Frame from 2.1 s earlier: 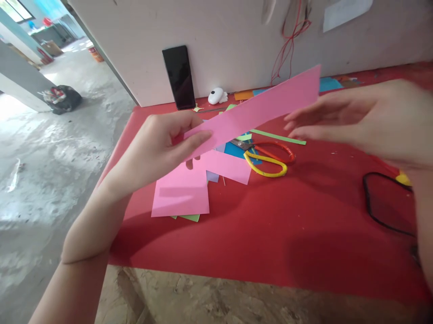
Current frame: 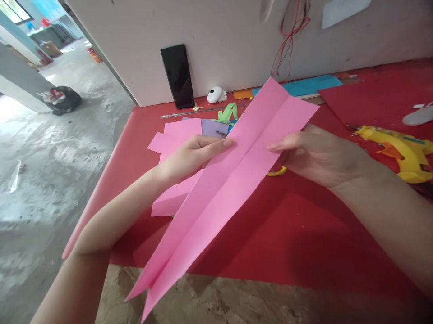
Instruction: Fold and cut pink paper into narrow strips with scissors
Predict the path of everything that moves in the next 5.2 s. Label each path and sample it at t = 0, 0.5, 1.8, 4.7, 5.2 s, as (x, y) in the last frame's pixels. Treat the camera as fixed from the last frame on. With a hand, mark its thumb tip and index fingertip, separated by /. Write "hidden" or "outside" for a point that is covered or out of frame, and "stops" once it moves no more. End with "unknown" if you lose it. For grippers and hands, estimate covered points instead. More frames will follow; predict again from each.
long folded pink paper strip: (230, 176) (266, 148) (302, 114) (212, 148) (218, 174)
left hand: (240, 139)/(205, 159) (239, 187)/(235, 184) (245, 150)/(245, 113) (202, 149)/(210, 147) (242, 180)/(218, 188)
right hand: (265, 144)/(263, 139) (286, 103)/(292, 101) (257, 128)/(260, 136) unknown

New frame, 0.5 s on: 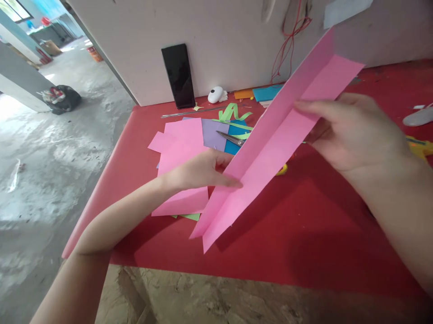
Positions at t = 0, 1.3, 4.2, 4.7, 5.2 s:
long folded pink paper strip: (267, 148) (305, 114) (213, 148) (219, 174) (252, 174)
left hand: (240, 188)/(236, 184) (247, 150)/(247, 113) (203, 149)/(211, 147) (243, 180)/(219, 188) (232, 178)/(217, 197)
right hand: (288, 103)/(294, 101) (259, 128)/(262, 136) unknown

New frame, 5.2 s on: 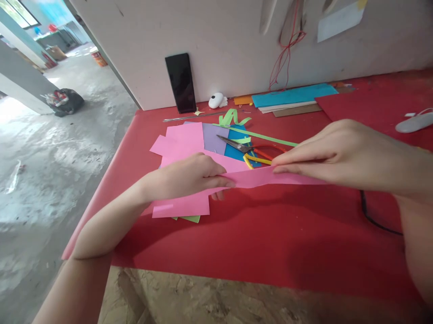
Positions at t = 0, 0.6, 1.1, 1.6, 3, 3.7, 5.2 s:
long folded pink paper strip: (250, 177) (244, 174) (277, 178) (325, 187) (310, 188) (302, 170) (289, 186)
left hand: (232, 181)/(217, 199) (228, 180)/(205, 199) (234, 186)/(213, 196) (261, 198)/(225, 200) (227, 180)/(219, 196) (252, 172)/(249, 180) (224, 182)/(219, 191)
right hand: (276, 165)/(271, 171) (275, 161)/(270, 158) unknown

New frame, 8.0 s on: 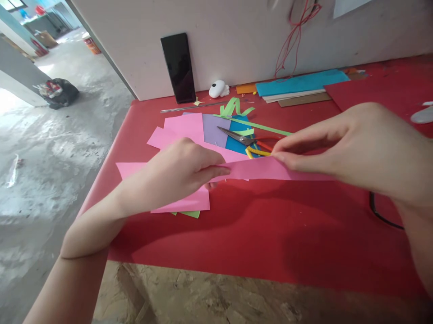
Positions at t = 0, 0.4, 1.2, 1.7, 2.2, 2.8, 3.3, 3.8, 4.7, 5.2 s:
long folded pink paper strip: (237, 169) (228, 178) (212, 174) (204, 169) (203, 169) (221, 180) (213, 167) (211, 162) (256, 171) (253, 163)
left hand: (228, 167)/(207, 187) (224, 174)/(217, 181) (233, 170)/(223, 185) (226, 162)/(210, 182) (223, 162)/(209, 180) (242, 173)/(225, 186) (235, 157)/(210, 176) (230, 158)/(205, 175) (236, 171)/(221, 188) (231, 166)/(214, 187)
right hand: (278, 158)/(276, 163) (262, 166)/(259, 175) (264, 164)/(261, 170) (274, 152)/(276, 151) (289, 131)/(288, 135) (246, 174)/(235, 182) (265, 156)/(264, 164) (314, 106)/(295, 91) (253, 166)/(238, 175) (275, 155)/(274, 168)

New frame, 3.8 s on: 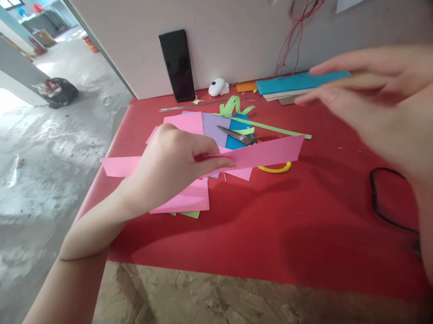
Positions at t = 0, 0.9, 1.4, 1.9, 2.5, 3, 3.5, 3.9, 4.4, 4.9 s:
long folded pink paper strip: (210, 162) (256, 171) (253, 163) (242, 155) (250, 181) (246, 177) (241, 157) (232, 155) (241, 154) (235, 94)
left hand: (230, 158)/(204, 175) (236, 171)/(221, 189) (230, 165)/(213, 187) (217, 156)/(199, 179) (235, 176)/(223, 190) (235, 173)/(228, 184) (213, 153)/(203, 162) (212, 152)/(198, 162) (226, 153)/(206, 166) (215, 114)/(202, 137)
right hand: (316, 103)/(296, 88) (253, 166)/(238, 174) (275, 154)/(275, 168) (305, 126)/(308, 122) (245, 174)/(242, 183) (264, 167)/(265, 171) (299, 142)/(312, 138) (316, 140)/(331, 135) (329, 137)/(337, 138) unknown

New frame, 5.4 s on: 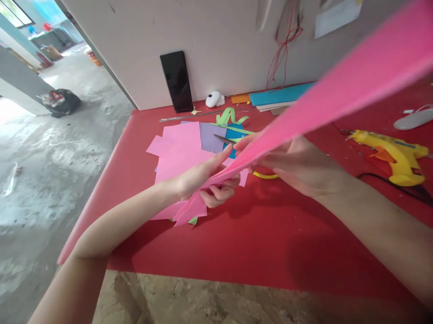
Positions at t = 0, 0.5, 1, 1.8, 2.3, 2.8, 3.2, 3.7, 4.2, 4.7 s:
long folded pink paper strip: (260, 146) (255, 133) (250, 148) (241, 159) (233, 163) (243, 159) (238, 168) (246, 179) (244, 149) (254, 163)
left hand: (252, 154)/(220, 181) (263, 170)/(244, 184) (262, 175)/(240, 195) (245, 167)/(240, 187) (241, 170)/(237, 189) (244, 172)/(237, 189) (237, 178)/(226, 200) (238, 186)/(222, 208) (241, 167)/(234, 191) (248, 176)/(249, 200)
right hand: (243, 164)/(247, 158) (242, 160)/(240, 166) (246, 173)/(245, 176) (245, 173)/(242, 175) (282, 132)/(288, 137) (248, 169)/(252, 165) (280, 134)/(286, 135) (356, 62)/(363, 70) (316, 81)/(261, 104) (294, 102)/(270, 74)

